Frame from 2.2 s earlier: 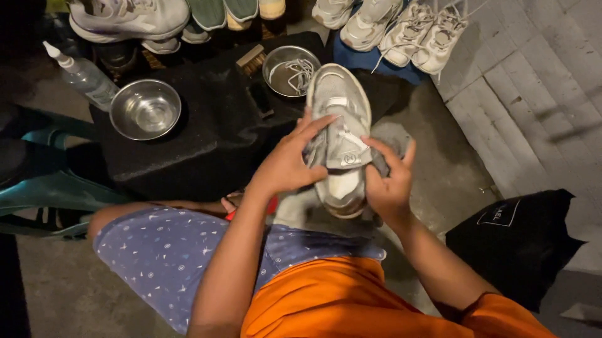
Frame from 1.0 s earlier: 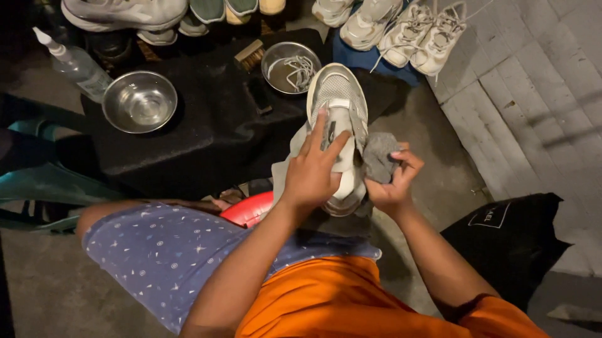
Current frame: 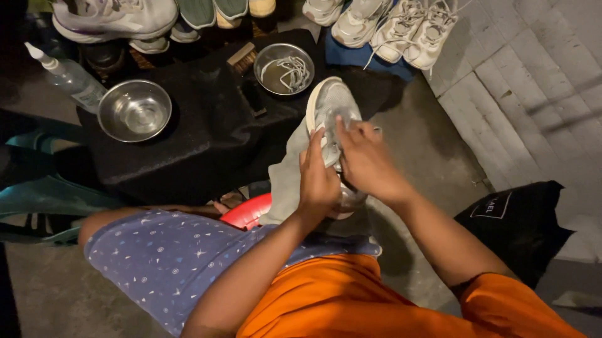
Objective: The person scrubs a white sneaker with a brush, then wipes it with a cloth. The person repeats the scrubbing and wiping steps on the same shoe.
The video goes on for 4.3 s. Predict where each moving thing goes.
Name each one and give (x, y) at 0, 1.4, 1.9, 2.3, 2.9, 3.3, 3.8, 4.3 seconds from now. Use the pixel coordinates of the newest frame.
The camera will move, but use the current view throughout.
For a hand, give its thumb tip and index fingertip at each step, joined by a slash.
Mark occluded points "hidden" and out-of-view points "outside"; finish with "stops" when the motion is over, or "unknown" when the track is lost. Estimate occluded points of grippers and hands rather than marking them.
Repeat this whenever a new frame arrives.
white and grey sneaker: (332, 136) (330, 135) (330, 138) (315, 153) (283, 167) (282, 164) (290, 167) (290, 172)
grey wiping cloth: (342, 122) (384, 124) (348, 152) (374, 137) (316, 83) (289, 47) (195, 83) (204, 110)
left hand: (327, 169)/(321, 128) (291, 139)/(294, 117) (286, 135)/(292, 115) (269, 135)/(273, 120) (258, 136)/(250, 119) (233, 142)/(240, 118) (259, 154)/(211, 148) (263, 162)/(211, 148)
right hand: (342, 152)/(336, 120) (382, 131)/(385, 108) (333, 175)/(311, 169) (396, 111)/(388, 91) (344, 29)/(316, 23) outside outside/(159, 12) (154, 38)/(170, 50)

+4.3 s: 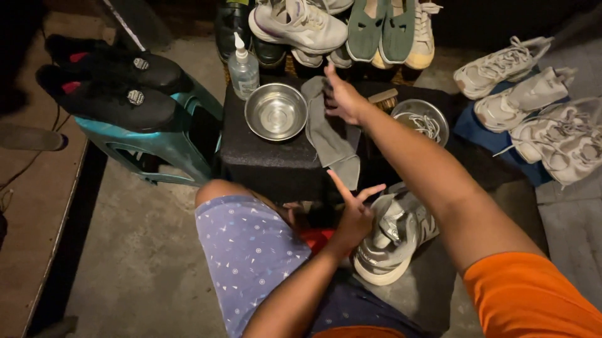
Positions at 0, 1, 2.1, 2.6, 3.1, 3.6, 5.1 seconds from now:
white and grey sneaker: (397, 233) (410, 226) (416, 216) (415, 223) (421, 225) (421, 227) (414, 236)
black-bristled shoe brush: hidden (384, 115) (412, 120) (437, 119) (425, 129) (438, 116) (401, 215)
left hand: (371, 209)/(331, 175) (381, 211)/(348, 167) (383, 202)/(369, 162) (389, 198)/(396, 198) (391, 193)/(402, 197) (396, 213)/(396, 196) (380, 241)/(387, 213)
right hand: (330, 61)/(327, 69) (381, 137)/(369, 99) (413, 141)/(416, 102) (434, 108)/(431, 97) (420, 121)/(422, 107) (436, 115)/(439, 106) (396, 242)/(399, 210)

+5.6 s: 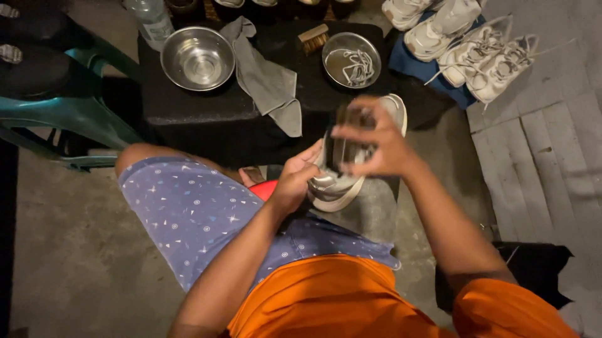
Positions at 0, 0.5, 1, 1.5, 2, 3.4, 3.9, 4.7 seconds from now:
white and grey sneaker: (353, 160) (356, 161) (356, 164) (360, 161) (354, 163) (350, 166) (361, 158) (384, 180)
black-bristled shoe brush: (348, 139) (348, 112) (343, 140) (343, 151) (358, 120) (383, 106) (358, 140) (411, 99)
left hand: (328, 176)/(333, 143) (324, 179)/(330, 144) (324, 178)/(327, 143) (323, 180)/(328, 142) (323, 179)/(329, 140) (319, 174)/(327, 139) (321, 173)/(327, 135) (381, 179)/(374, 129)
right hand: (339, 169)/(335, 132) (338, 152)/(338, 112) (339, 161)/(332, 122) (343, 172)/(336, 131) (344, 159)/(346, 115) (370, 116)/(387, 84) (366, 158)/(360, 119) (448, 91)/(401, 66)

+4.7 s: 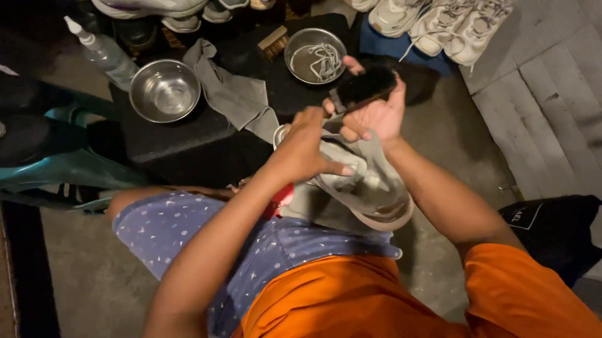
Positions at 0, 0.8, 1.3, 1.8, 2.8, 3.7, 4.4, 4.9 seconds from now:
white and grey sneaker: (353, 176) (345, 152) (350, 155) (349, 156) (349, 156) (343, 150) (349, 156) (350, 154)
black-bristled shoe brush: (363, 88) (383, 108) (356, 121) (349, 130) (352, 139) (344, 128) (364, 108) (342, 131)
left hand: (350, 175)/(334, 126) (326, 127)/(321, 131) (322, 119)/(336, 112) (323, 126)/(329, 109) (322, 119)/(330, 110) (323, 125)/(328, 109) (330, 149)/(308, 98) (331, 154)/(302, 101)
right hand: (398, 72)/(345, 58) (406, 108)/(392, 89) (342, 133)/(362, 106) (337, 145)/(359, 114) (341, 150)/(355, 119) (331, 139)/(346, 107) (343, 130)/(361, 98) (332, 147)/(345, 115)

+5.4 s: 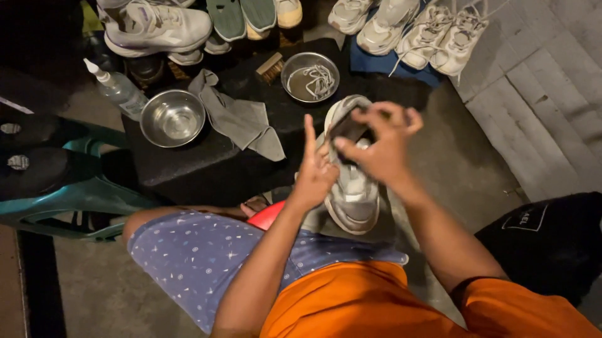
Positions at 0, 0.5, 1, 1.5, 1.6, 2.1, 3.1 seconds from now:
white and grey sneaker: (352, 169) (352, 176) (355, 178) (355, 171) (354, 170) (355, 169) (346, 194)
black-bristled shoe brush: (349, 130) (348, 148) (344, 152) (392, 116) (396, 116) (407, 103) (387, 100)
left hand: (339, 170)/(309, 120) (336, 172)/(301, 122) (342, 171)/(304, 125) (332, 166)/(296, 128) (333, 166)/(301, 127) (344, 137)/(329, 110) (343, 134)/(344, 121)
right hand: (337, 152)/(351, 120) (338, 160)/(350, 125) (335, 164)/(348, 132) (426, 115)/(391, 102) (434, 112)/(398, 95) (453, 106)/(400, 103) (371, 123)/(388, 84)

